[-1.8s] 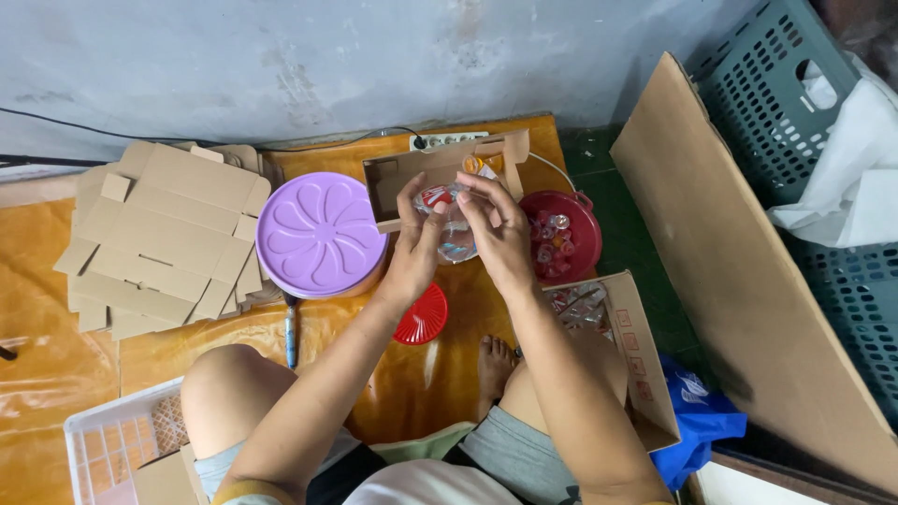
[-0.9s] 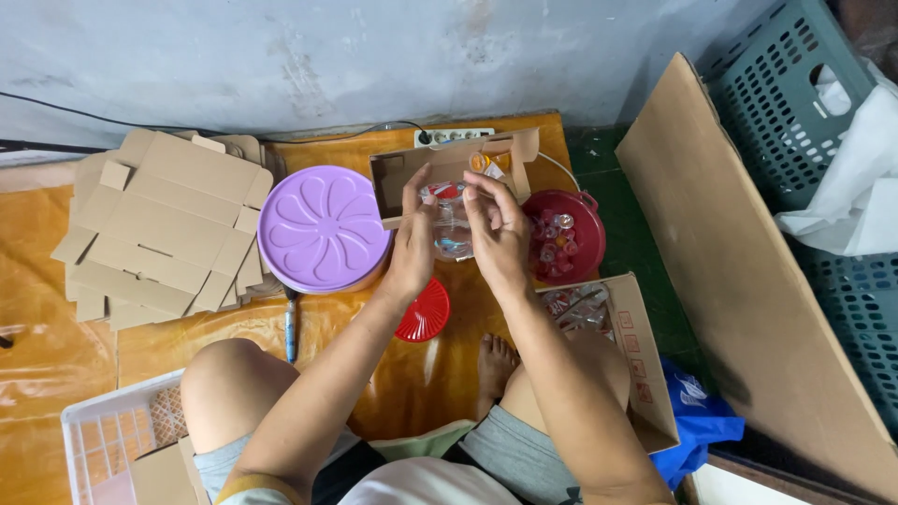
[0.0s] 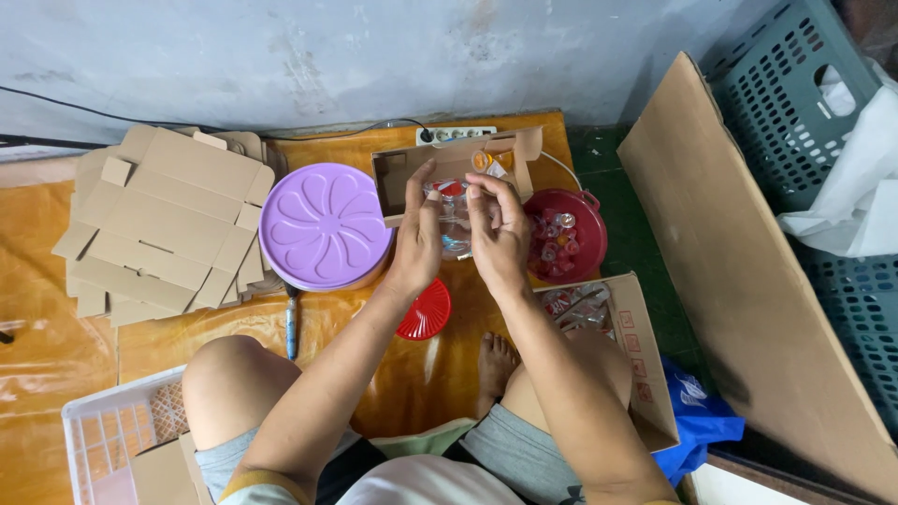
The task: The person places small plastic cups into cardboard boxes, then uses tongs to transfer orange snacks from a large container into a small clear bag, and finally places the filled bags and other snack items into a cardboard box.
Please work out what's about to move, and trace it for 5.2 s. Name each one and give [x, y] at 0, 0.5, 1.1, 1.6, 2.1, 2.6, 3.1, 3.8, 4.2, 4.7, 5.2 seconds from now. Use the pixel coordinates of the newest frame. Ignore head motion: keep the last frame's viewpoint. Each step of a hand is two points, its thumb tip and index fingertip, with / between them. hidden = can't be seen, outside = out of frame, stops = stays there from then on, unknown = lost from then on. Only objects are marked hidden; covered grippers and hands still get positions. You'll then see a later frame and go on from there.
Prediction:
clear plastic water cup with red label: [450, 215] [450, 211] [452, 215] [453, 216] [457, 202] [474, 190] [482, 178] [499, 187] [503, 186] [512, 196] [512, 196]
left hand: [436, 194]/[438, 159] [432, 187]/[435, 150] [441, 191]/[447, 176] [438, 189]/[445, 179] [432, 186]/[418, 185] [466, 175]/[451, 172] [468, 172]/[453, 170] [474, 182]/[470, 188] [474, 186]/[468, 192] [340, 282]/[350, 269] [231, 330]/[234, 315]
right hand: [472, 190]/[466, 178] [461, 194]/[466, 170] [463, 195]/[470, 178] [461, 194]/[469, 180] [446, 227]/[460, 189] [513, 187]/[531, 163] [534, 180]/[550, 175] [534, 188]/[535, 186] [534, 189]/[538, 186] [673, 185]/[665, 174] [648, 395]/[647, 387]

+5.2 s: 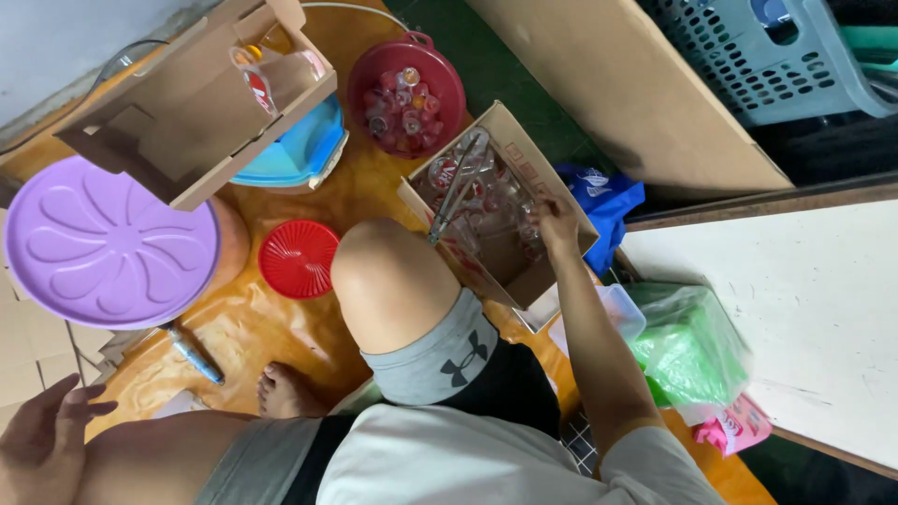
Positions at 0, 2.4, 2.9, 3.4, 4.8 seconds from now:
small clear plastic bag: hidden hidden hidden [627, 248] [159, 307]
right hand: [541, 204]/[539, 197] [642, 226]/[639, 237] [568, 285]/[588, 281] [632, 262]/[630, 259] [170, 308]/[181, 306]

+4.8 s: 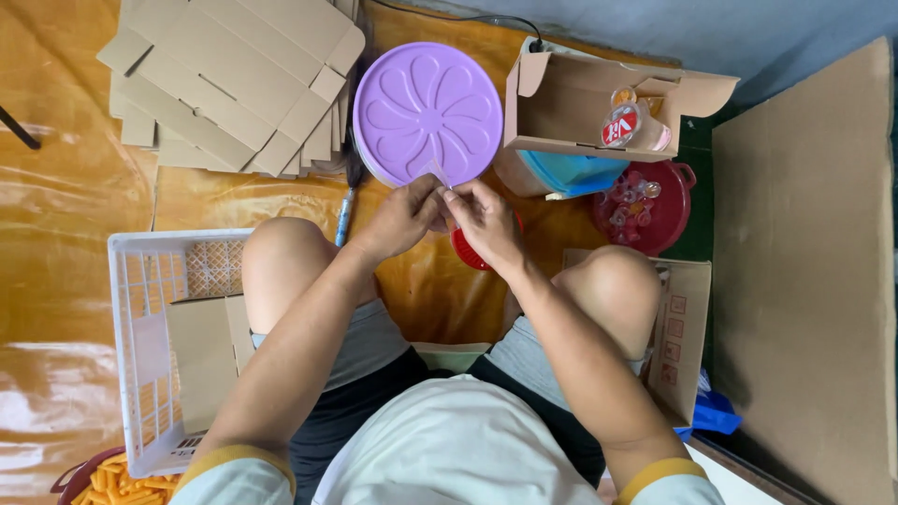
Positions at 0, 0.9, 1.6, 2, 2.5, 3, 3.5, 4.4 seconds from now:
round purple lid: [428, 116] [428, 116] [425, 118] [418, 105] [318, 86] [308, 103] [298, 114] [298, 114]
small clear plastic bag: [442, 189] [446, 203] [446, 212] [449, 216] [449, 217] [452, 219] [451, 220] [423, 182]
left hand: [446, 196]/[450, 204] [431, 191]/[417, 200] [372, 156]/[372, 171] [376, 147]/[378, 164] [302, 145]/[317, 155] [317, 143]/[326, 160] [438, 214]/[449, 201] [384, 174]/[393, 165]
right hand: [448, 198]/[447, 202] [468, 215]/[449, 202] [463, 227]/[449, 226] [463, 228]/[449, 223] [465, 231]/[449, 225] [467, 232]/[453, 225] [461, 231]/[454, 222] [626, 289]/[643, 302]

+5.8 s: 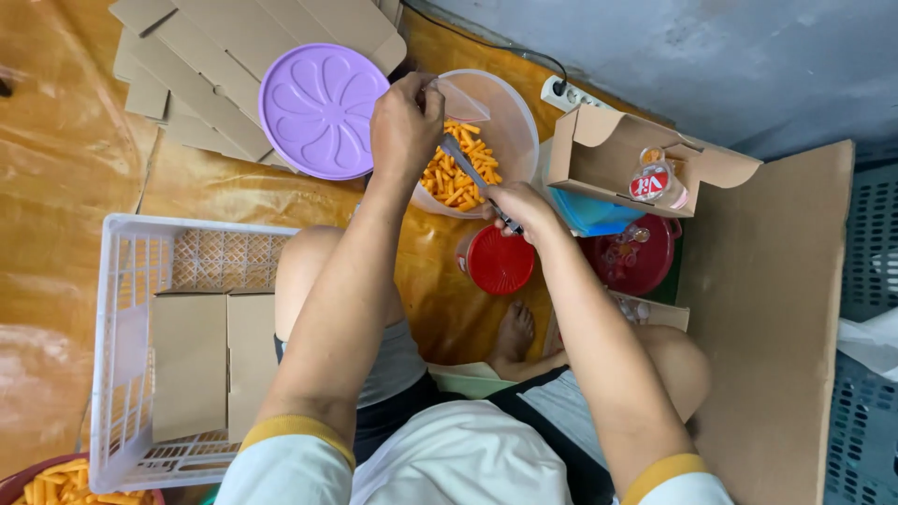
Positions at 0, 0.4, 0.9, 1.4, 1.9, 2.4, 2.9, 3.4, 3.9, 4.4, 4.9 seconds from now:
small clear plastic bag: [460, 102] [462, 98] [462, 101] [461, 105] [465, 113] [464, 120] [464, 125] [458, 128] [460, 114] stops
metal tongs: [474, 177] [466, 171] [462, 174] [482, 186] [525, 216] [516, 188] [513, 195] [508, 202] [522, 208] [468, 193] [458, 194]
left hand: [430, 91]/[432, 88] [432, 88]/[434, 82] [432, 90]/[434, 83] [428, 94]/[429, 92] [434, 105]/[431, 108] [441, 120]/[441, 119] [442, 118]/[442, 122] [443, 120]/[441, 128] [433, 105]/[432, 110] stops
right hand: [488, 190]/[483, 204] [469, 172]/[467, 184] [459, 180]/[460, 185] [490, 211]/[490, 211] [539, 283]/[547, 253] [528, 271]/[540, 233] [525, 275]/[535, 238] [519, 281]/[537, 239] [528, 269]/[549, 241] [493, 221]/[499, 220] [478, 216]/[482, 214]

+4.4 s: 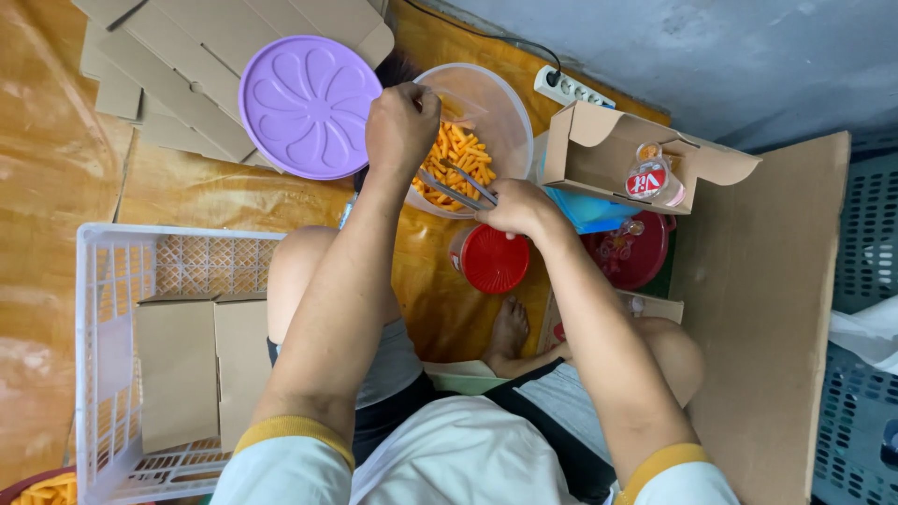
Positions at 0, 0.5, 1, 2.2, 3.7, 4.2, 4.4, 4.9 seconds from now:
small clear plastic bag: [456, 108] [454, 107] [451, 105] [459, 135] [450, 113] stops
metal tongs: [460, 188] [450, 187] [473, 189] [517, 205] [440, 176] [451, 174] [459, 176] [517, 215]
left hand: [425, 99]/[423, 103] [423, 98]/[422, 100] [420, 95]/[417, 99] [442, 126]/[440, 128] [419, 103]/[419, 102] stops
right hand: [486, 218]/[492, 216] [470, 211]/[474, 209] [502, 228]/[500, 217] [544, 271]/[550, 230] [455, 205]/[470, 202] [474, 203]/[472, 207] [477, 208]/[481, 201] [546, 273]/[546, 236]

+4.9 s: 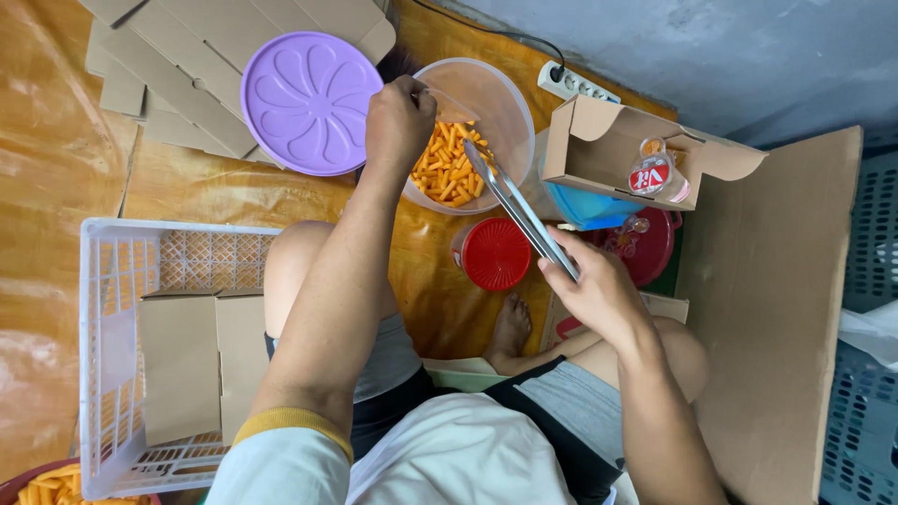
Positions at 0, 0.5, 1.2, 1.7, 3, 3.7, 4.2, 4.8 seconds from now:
small clear plastic bag: [450, 108] [453, 127] [446, 105] [449, 105] [450, 105] [450, 106] [450, 108] [451, 125]
metal tongs: [519, 209] [517, 204] [538, 201] [466, 178] [454, 172] [466, 179] [508, 218] [508, 194]
left hand: [421, 97]/[421, 99] [438, 117]/[440, 113] [417, 93]/[418, 91] [416, 96]/[416, 92] [418, 98]/[418, 94] [419, 98]/[419, 94] [419, 100]/[419, 97] [431, 112]/[434, 108]
right hand: [549, 267]/[549, 230] [553, 271]/[548, 231] [563, 268]/[583, 220] [490, 208]/[494, 193] [469, 197]/[487, 191] [490, 209]/[488, 197] [538, 272]/[537, 235] [537, 261]/[540, 218]

